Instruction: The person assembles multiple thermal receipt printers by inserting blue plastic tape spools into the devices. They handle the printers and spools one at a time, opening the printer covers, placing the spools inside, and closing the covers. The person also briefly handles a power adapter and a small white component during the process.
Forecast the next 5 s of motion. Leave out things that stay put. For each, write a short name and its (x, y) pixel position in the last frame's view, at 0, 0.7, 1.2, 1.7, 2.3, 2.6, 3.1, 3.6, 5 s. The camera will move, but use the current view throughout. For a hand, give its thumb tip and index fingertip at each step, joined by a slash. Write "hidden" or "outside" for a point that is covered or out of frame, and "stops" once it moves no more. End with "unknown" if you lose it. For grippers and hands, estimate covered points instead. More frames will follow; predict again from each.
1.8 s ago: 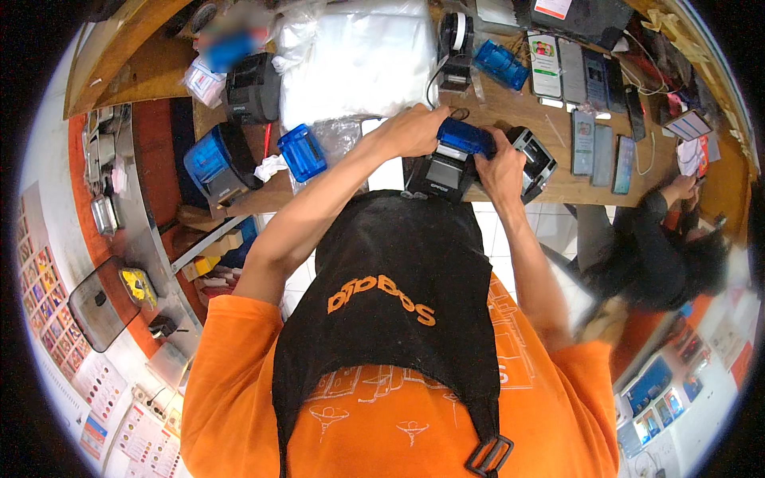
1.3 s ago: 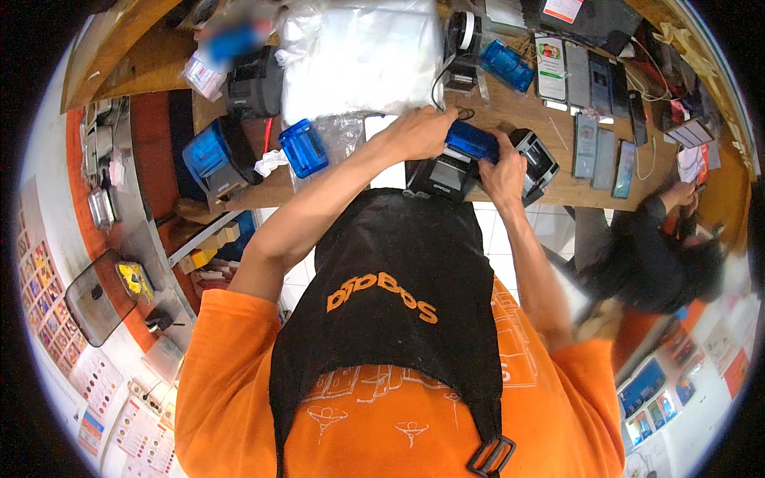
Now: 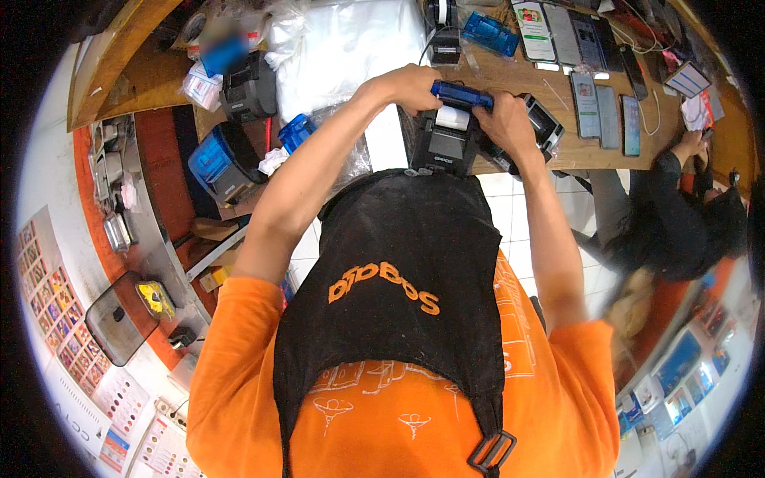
left hand: (430, 104)/(432, 98) (437, 107)/(437, 97) (431, 111)/(434, 97) (428, 114)/(433, 97) (422, 112)/(436, 93) (433, 105)/(453, 85) (436, 105)/(452, 86) (440, 115)/(455, 89) (455, 119)/(465, 100)
right hand: (476, 108)/(486, 94) (477, 120)/(476, 101) (470, 126)/(485, 110) (466, 128)/(477, 117) (469, 126)/(475, 94) (478, 122)/(474, 89) (476, 121)/(472, 101) (468, 117)/(467, 107) (458, 137)/(456, 125)

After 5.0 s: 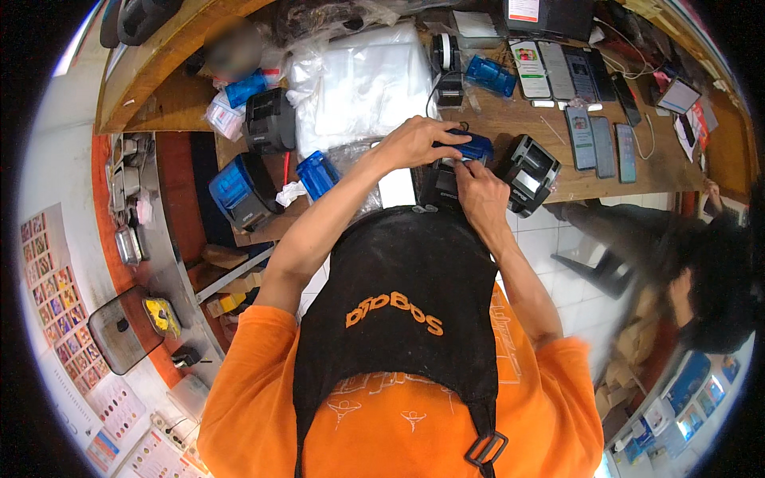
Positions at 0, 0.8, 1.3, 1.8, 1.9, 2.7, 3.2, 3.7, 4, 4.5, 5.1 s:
left hand: (459, 158)/(468, 140) (448, 172)/(463, 157) (434, 163)/(462, 145) (442, 141)/(448, 125) (444, 138)/(449, 123) (451, 140)/(458, 120) (436, 149)/(445, 130) (428, 155)/(441, 140) (425, 156)/(439, 141) (432, 151)/(445, 133) (431, 151)/(446, 128)
right hand: (463, 175)/(460, 164) (454, 190)/(453, 179) (457, 188)/(455, 175) (472, 167)/(476, 161) (476, 164)/(479, 160) (491, 159)/(502, 161) (476, 160)/(487, 143) (474, 159)/(479, 150) (475, 157)/(476, 149) (483, 155)/(484, 146) (480, 158)/(481, 133)

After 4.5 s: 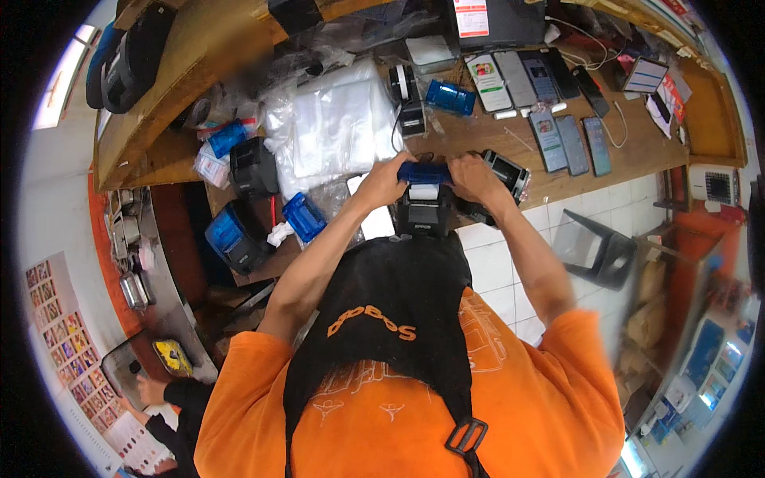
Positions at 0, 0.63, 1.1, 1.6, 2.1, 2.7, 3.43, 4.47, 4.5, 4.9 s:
left hand: (402, 178)/(412, 160) (401, 180)/(412, 155) (423, 165)/(424, 150) (435, 108)/(426, 102) (420, 183)/(429, 159) (415, 172)/(419, 156) (414, 182)/(423, 178) (420, 185)/(420, 183) (419, 185)/(419, 183) (419, 197)/(422, 194)
right hand: (453, 175)/(453, 166) (448, 178)/(447, 155) (460, 177)/(445, 154) (461, 180)/(441, 153) (460, 185)/(445, 152) (443, 200)/(450, 191) (435, 211)/(434, 204) stops

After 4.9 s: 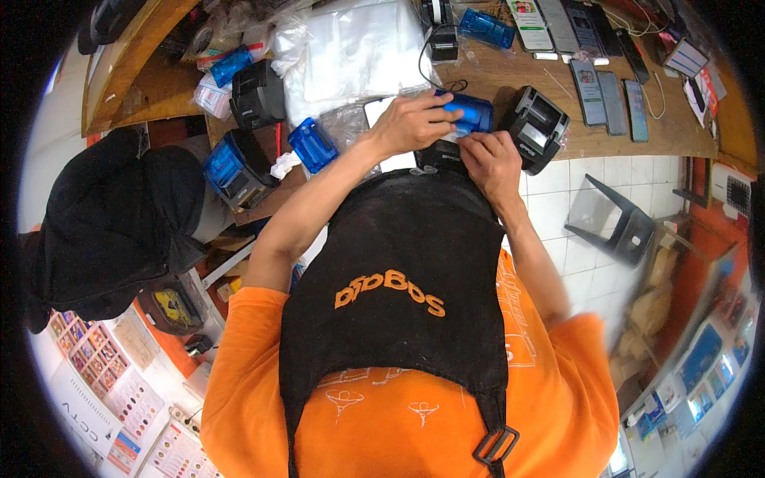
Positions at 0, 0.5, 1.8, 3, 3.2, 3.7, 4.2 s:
white receipt paper roll: (454, 136) (454, 138) (455, 123) (452, 118) (451, 118) (454, 135) (455, 136)
left hand: (449, 127)/(452, 124) (447, 129)/(449, 123) (440, 138)/(455, 110) (435, 136)/(453, 100) (435, 137)/(455, 100) (441, 143)/(451, 118) (440, 143)/(448, 120)
right hand: (467, 150)/(464, 140) (465, 152)/(470, 148) (464, 118)/(461, 117) (465, 112)/(461, 116) (466, 112)/(461, 115) (465, 123)/(480, 132) (472, 127)/(483, 103)

